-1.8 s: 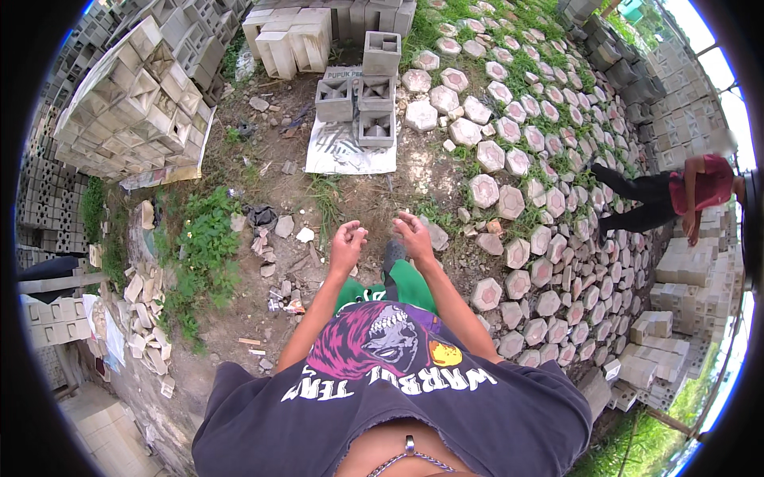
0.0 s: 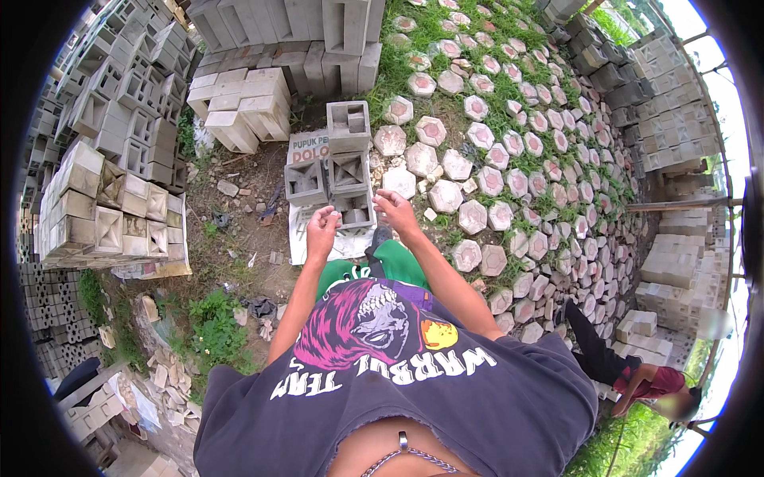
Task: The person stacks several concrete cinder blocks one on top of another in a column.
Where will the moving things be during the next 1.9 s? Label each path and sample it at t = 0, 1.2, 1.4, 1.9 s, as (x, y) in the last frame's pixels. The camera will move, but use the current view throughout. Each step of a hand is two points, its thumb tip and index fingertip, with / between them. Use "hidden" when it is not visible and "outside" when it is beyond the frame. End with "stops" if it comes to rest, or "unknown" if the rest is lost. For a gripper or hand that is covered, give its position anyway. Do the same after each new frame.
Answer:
left hand: (336, 212)/(334, 207) (326, 149)/(325, 149) (328, 146)/(324, 149) (334, 138)/(317, 140)
right hand: (377, 197)/(377, 193) (363, 163)/(369, 163) (370, 155)/(374, 157) (368, 138)/(378, 138)

